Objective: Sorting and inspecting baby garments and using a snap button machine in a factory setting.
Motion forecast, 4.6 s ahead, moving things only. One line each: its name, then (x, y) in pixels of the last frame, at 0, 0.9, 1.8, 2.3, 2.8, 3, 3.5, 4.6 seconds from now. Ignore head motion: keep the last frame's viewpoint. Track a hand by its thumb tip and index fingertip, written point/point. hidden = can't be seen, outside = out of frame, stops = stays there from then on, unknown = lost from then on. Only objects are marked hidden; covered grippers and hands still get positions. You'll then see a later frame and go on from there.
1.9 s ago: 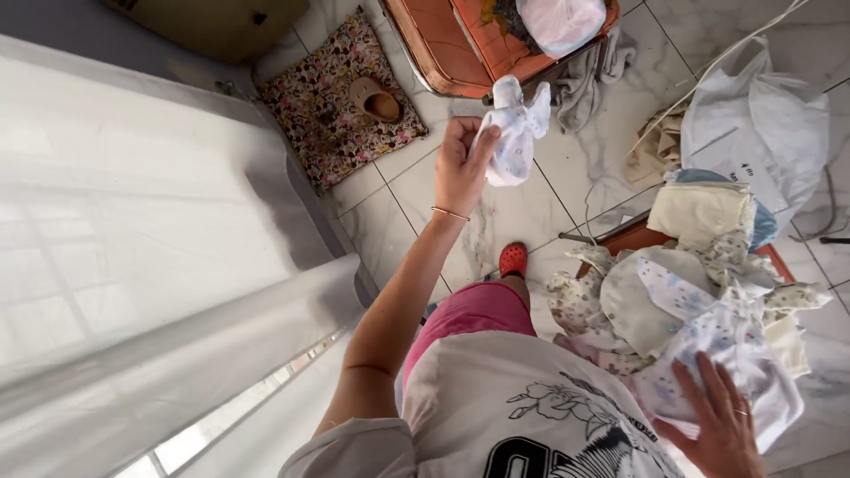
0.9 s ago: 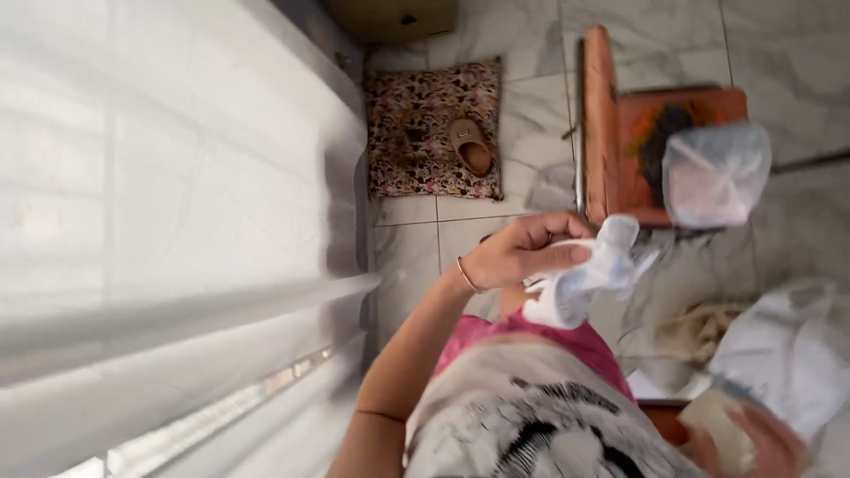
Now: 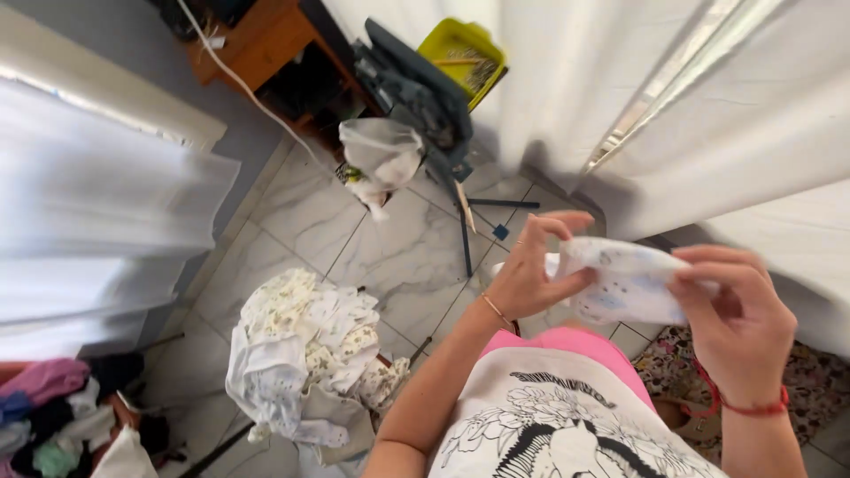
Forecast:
small white baby garment with blue print: (622, 281) (513, 166) (493, 172) (492, 187) (498, 180) (495, 178) (490, 180) (490, 194)
left hand: (590, 274)/(569, 241) (522, 169)/(532, 173) (487, 187)/(500, 192) (488, 190)/(499, 193) (491, 190)/(504, 191) (492, 188)/(504, 191) (488, 189)/(499, 196) (483, 195)/(493, 194)
right hand: (672, 273)/(679, 272) (514, 97)/(502, 95) (464, 89)/(469, 92) (469, 155)/(461, 150) (464, 169)/(452, 152) (462, 165)/(450, 156) (463, 65)/(460, 69) (462, 139)/(461, 136)

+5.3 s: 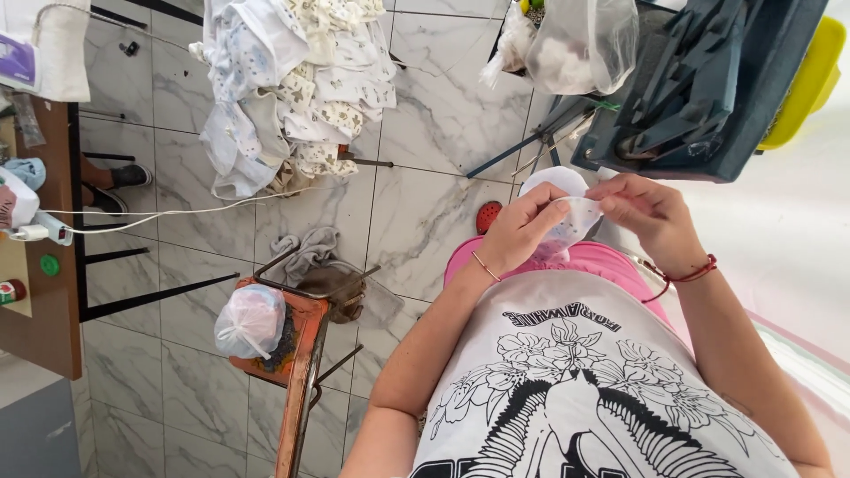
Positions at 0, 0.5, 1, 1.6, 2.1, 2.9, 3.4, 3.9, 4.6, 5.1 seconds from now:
small white baby garment with blue print: (566, 212) (581, 194) (582, 180) (584, 179) (572, 150) (604, 211) (570, 206) stops
left hand: (565, 203)/(570, 212) (588, 157)/(582, 162) (585, 157)/(578, 160) (582, 156)/(577, 161) (575, 157)/(571, 166) (612, 217)/(607, 216) (587, 212)/(580, 207) (580, 211)/(574, 203) stops
right hand: (600, 202)/(595, 199) (605, 149)/(611, 153) (599, 148)/(606, 155) (594, 154)/(602, 159) (595, 179)/(607, 175) (708, 95)/(703, 104) (677, 97)/(671, 112) (607, 161)/(610, 166) (752, 84)/(746, 91) (754, 88)/(755, 96)

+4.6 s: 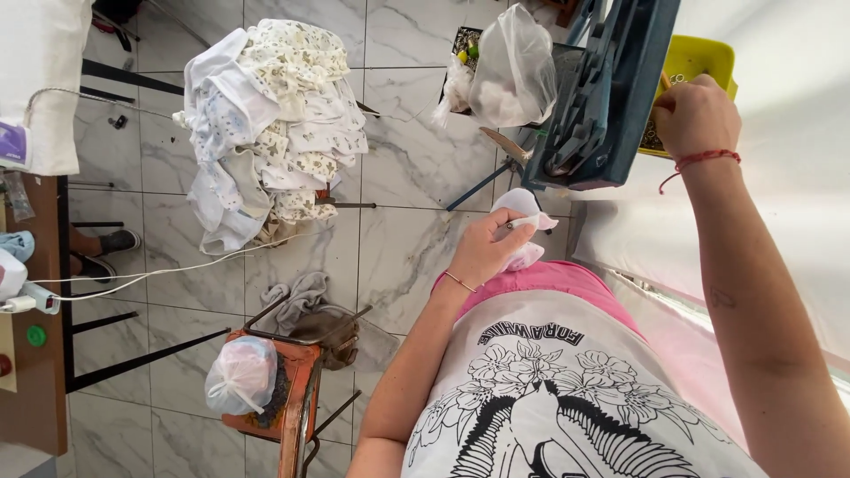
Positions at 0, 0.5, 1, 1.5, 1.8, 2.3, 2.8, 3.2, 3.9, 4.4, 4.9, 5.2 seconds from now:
small white baby garment with blue print: (523, 226) (522, 228) (520, 221) (525, 221) (522, 220) (524, 221) (549, 210) (554, 203) (555, 208) (541, 202) (485, 237) (454, 252)
left hand: (529, 227)/(530, 226) (525, 225)/(527, 224) (529, 225)/(527, 221) (527, 225)/(527, 218) (526, 226)/(525, 218) (528, 228)/(533, 223) (534, 182)/(531, 187) (534, 178)/(531, 182) (524, 179)/(526, 187) (508, 201)/(514, 207) (450, 278)/(439, 253) (412, 282)/(401, 269)
right hand: (663, 106)/(660, 112) (664, 109)/(666, 115) (571, 150)/(574, 157) (560, 161)/(563, 168) (553, 166)/(554, 173) (542, 216)/(531, 218) (548, 176)/(550, 178) (545, 171)/(547, 171) (548, 175)/(545, 168) (538, 204)/(542, 208) (470, 242)/(471, 242) (433, 265)/(430, 262)

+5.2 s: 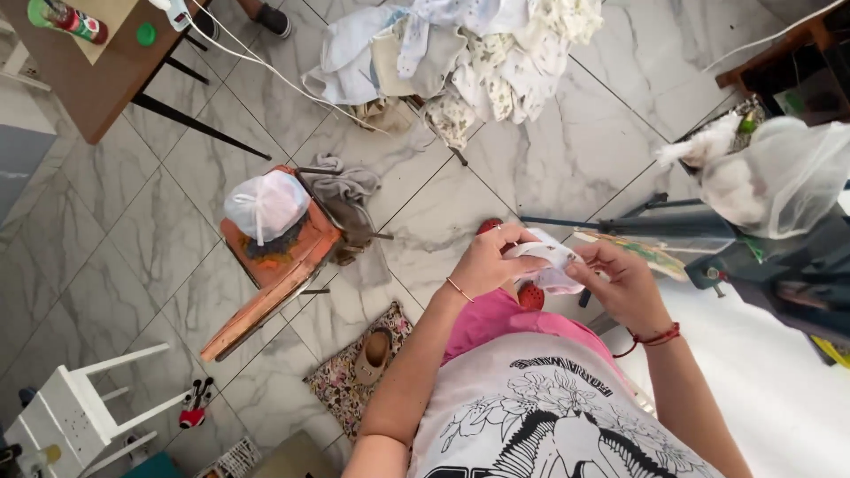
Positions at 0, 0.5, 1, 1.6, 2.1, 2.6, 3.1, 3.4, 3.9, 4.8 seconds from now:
small white baby garment with blue print: (550, 263) (533, 189) (524, 108) (496, 4) stops
white baby bib with blue print: (449, 20) outside outside (449, 82) (550, 201) (589, 280) (580, 262) (585, 259) stops
left hand: (545, 264)/(541, 246) outside outside outside (573, 115)/(560, 133) (694, 292)/(673, 300) (681, 282)/(663, 284) (678, 276)/(663, 280) (683, 282)/(666, 283) (684, 287)/(660, 295)
right hand: (572, 266)/(570, 260) (555, 134)/(549, 137) (532, 19)/(529, 19) outside (626, 181)/(613, 183) (813, 343)/(809, 349) (829, 276)/(829, 270) (768, 303)/(776, 292) (723, 286)/(741, 273) outside/(841, 310)

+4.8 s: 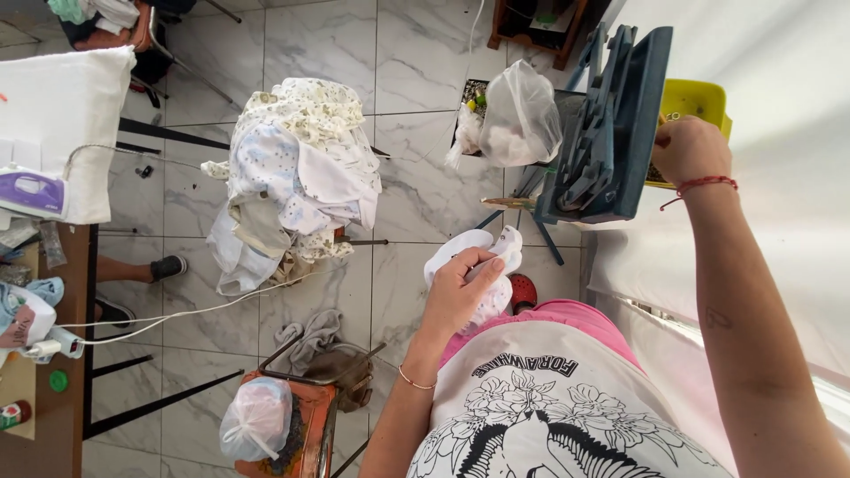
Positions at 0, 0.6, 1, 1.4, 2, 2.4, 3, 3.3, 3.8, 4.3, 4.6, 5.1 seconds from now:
white baby bib with blue print: (475, 270) (474, 280) (482, 270) (480, 273) (529, 256) (504, 234) (489, 227) (489, 232) (508, 231) (524, 249) (519, 256) (510, 260)
left hand: (501, 261)/(499, 275) (501, 253)/(502, 257) (509, 256)/(511, 260) (513, 265)/(518, 261) (542, 219)/(541, 224) (538, 211)/(537, 219) (536, 207)/(532, 214) (536, 211)/(532, 216) (514, 227)/(512, 238) (558, 245)/(560, 255) (548, 244)/(551, 252) (536, 245)/(538, 245)
right hand: (658, 144)/(654, 150) (611, 174)/(608, 165) (576, 189)/(574, 191) (568, 203)/(566, 215) (569, 215)/(572, 224) (565, 210)/(568, 212) (563, 216)/(564, 210) (562, 215)/(562, 205) (558, 260)/(562, 250) (638, 174)/(636, 176) (632, 159)/(632, 166) (588, 199)/(577, 190)

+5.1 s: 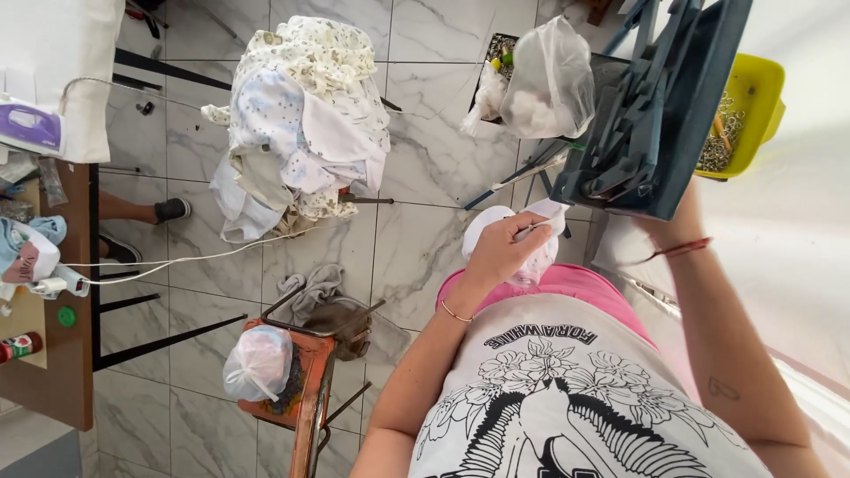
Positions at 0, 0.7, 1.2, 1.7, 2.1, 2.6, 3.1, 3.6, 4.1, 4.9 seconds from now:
white baby bib with blue print: (518, 242) (526, 236) (519, 238) (510, 242) (510, 242) (518, 241) (555, 229) (522, 220) (497, 191) (489, 230)
left hand: (547, 230)/(549, 228) (556, 225)/(555, 225) (545, 228)/(551, 234) (539, 224)/(541, 224) (543, 225)/(543, 223) (549, 230)/(555, 232) (565, 194)/(562, 198) (550, 189)/(539, 208) (553, 182)/(551, 196) (504, 259)/(506, 262)
right hand: (608, 181)/(597, 171) (625, 187)/(621, 179) (709, 122)/(708, 140) (620, 167)/(624, 175) (599, 174)/(597, 178) (589, 216)/(571, 211) (577, 194)/(576, 182) (592, 201)/(584, 189) (599, 179)/(586, 173) (544, 257)/(545, 255)

